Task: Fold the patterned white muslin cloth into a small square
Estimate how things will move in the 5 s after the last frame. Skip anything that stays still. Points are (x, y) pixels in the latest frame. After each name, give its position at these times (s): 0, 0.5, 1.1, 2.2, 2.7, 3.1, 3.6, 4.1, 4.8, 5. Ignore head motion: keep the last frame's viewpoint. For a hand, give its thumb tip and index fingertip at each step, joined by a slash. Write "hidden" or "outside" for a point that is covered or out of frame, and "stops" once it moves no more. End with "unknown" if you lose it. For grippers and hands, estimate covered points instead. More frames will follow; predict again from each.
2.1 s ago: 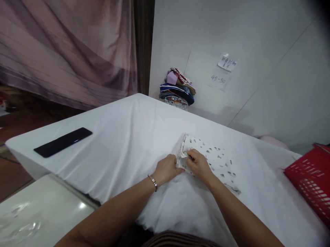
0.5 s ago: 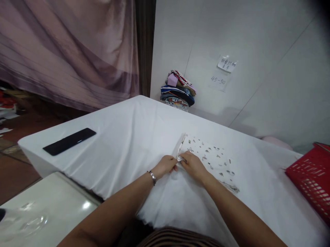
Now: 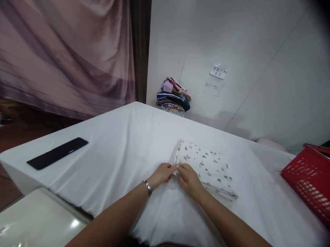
patterned white muslin cloth: (204, 166) (202, 165) (206, 165) (206, 164) (205, 166) (205, 166) (206, 164) (201, 165) (199, 165) (197, 166)
left hand: (180, 165)/(173, 175) (179, 168)/(172, 174) (183, 174)/(185, 172) (183, 171)/(189, 169) (181, 171)/(184, 173) (179, 173)/(185, 174) (198, 169)/(200, 160) (198, 164)/(194, 154) (196, 149)/(190, 140) (196, 148)/(189, 140)
right hand: (180, 175)/(174, 174) (218, 191)/(212, 184) (239, 201)/(232, 190) (241, 196)/(231, 186) (239, 195)/(232, 189) (237, 198)/(229, 191) (217, 179)/(214, 165) (212, 169)/(211, 159) (211, 154)/(217, 149) (209, 153)/(215, 150)

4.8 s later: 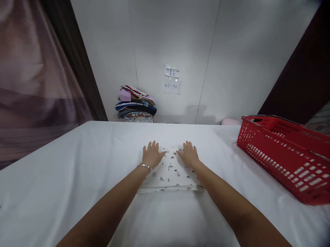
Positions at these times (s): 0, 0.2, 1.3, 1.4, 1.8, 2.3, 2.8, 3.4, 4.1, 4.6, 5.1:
patterned white muslin cloth: (171, 168) (170, 170) (172, 170) (171, 170) (172, 170) (171, 170) (170, 168) (180, 194) (177, 193) (176, 190) (176, 191)
left hand: (163, 154)/(157, 146) (164, 153)/(157, 147) (165, 192)/(168, 184) (165, 189)/(168, 184) (161, 193)/(166, 185) (141, 189)/(158, 180) (143, 181)/(159, 172) (150, 159)/(152, 151) (153, 161)/(155, 157) (169, 182)/(168, 169) (170, 181)/(167, 167)
right hand: (179, 153)/(185, 145) (177, 152)/(184, 146) (191, 191)/(187, 185) (187, 191)/(183, 185) (190, 192)/(183, 187) (200, 191)/(188, 182) (204, 178)/(191, 169) (207, 156)/(201, 148) (197, 161)/(195, 157) (179, 182)/(177, 167) (180, 177)/(180, 163)

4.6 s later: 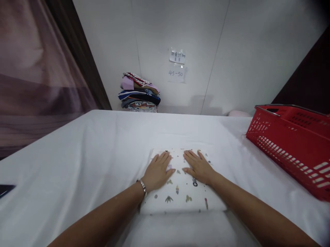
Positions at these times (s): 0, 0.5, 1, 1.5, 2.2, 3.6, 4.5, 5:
patterned white muslin cloth: (180, 178) (181, 179) (181, 183) (181, 185) (181, 184) (160, 165) (158, 161) (158, 161)
left hand: (173, 170)/(173, 158) (174, 170)/(171, 156) (144, 177)/(147, 177) (148, 213)/(149, 199) (146, 213)/(143, 219) unknown
right hand: (184, 171)/(182, 157) (184, 167)/(185, 153) (184, 173)/(185, 158) (168, 187)/(168, 167) (151, 169)/(154, 155) (196, 174)/(197, 161) (193, 150)/(192, 154) (195, 148)/(194, 153)

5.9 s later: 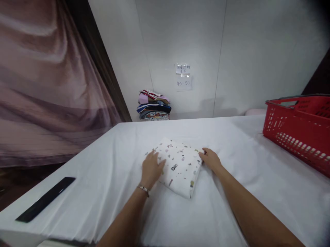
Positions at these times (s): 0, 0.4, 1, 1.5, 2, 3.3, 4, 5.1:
patterned white muslin cloth: (174, 165) (174, 165) (173, 163) (165, 156) (164, 156) (163, 162) (173, 120) (186, 151)
left hand: (164, 160)/(159, 154) (149, 158)/(144, 156) (155, 145)/(146, 144) (155, 144)/(148, 139) (179, 184)/(181, 167) (170, 185)/(180, 174) (149, 123)/(152, 118) (176, 160)/(179, 159)
right hand: (201, 152)/(202, 149) (201, 154)/(202, 150) (195, 161)/(198, 164) (182, 174)/(186, 160) (185, 166)/(190, 155) (181, 144)/(181, 142) (195, 108)/(194, 107) (205, 154)/(202, 153)

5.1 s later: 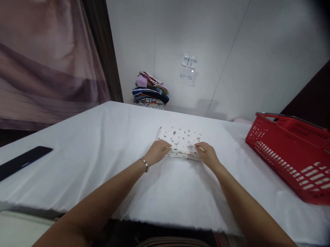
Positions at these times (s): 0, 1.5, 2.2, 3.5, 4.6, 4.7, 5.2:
left hand: (170, 148)/(172, 148) (173, 149)/(171, 152) (173, 149)/(172, 153) (175, 152)/(178, 153) stops
right hand: (197, 147)/(194, 146) (189, 153)/(187, 154) (191, 152)/(188, 154) (190, 151)/(188, 152) (189, 152)/(187, 152) (190, 152)/(186, 152) (187, 154)/(186, 152)

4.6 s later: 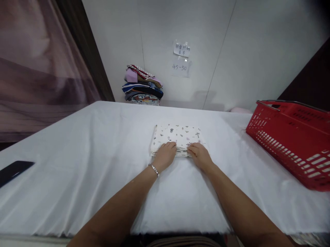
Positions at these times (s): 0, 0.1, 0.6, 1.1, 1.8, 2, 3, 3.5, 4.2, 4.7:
left hand: (175, 151)/(176, 153) (174, 151)/(176, 152) (174, 150)/(176, 151) (174, 150)/(175, 152) (172, 152)/(174, 151) (171, 153)/(173, 150) (170, 152)/(171, 152) (168, 151)/(171, 150) (166, 154)/(171, 154) (145, 151)/(146, 152)
right hand: (189, 150)/(186, 150) (189, 150)/(186, 150) (186, 152)/(185, 150) (193, 152)/(186, 147) (195, 154)/(190, 153) (195, 156)/(190, 154) (196, 153)/(189, 150) (197, 153)/(190, 150) (197, 156)/(190, 153) (196, 157)/(190, 155)

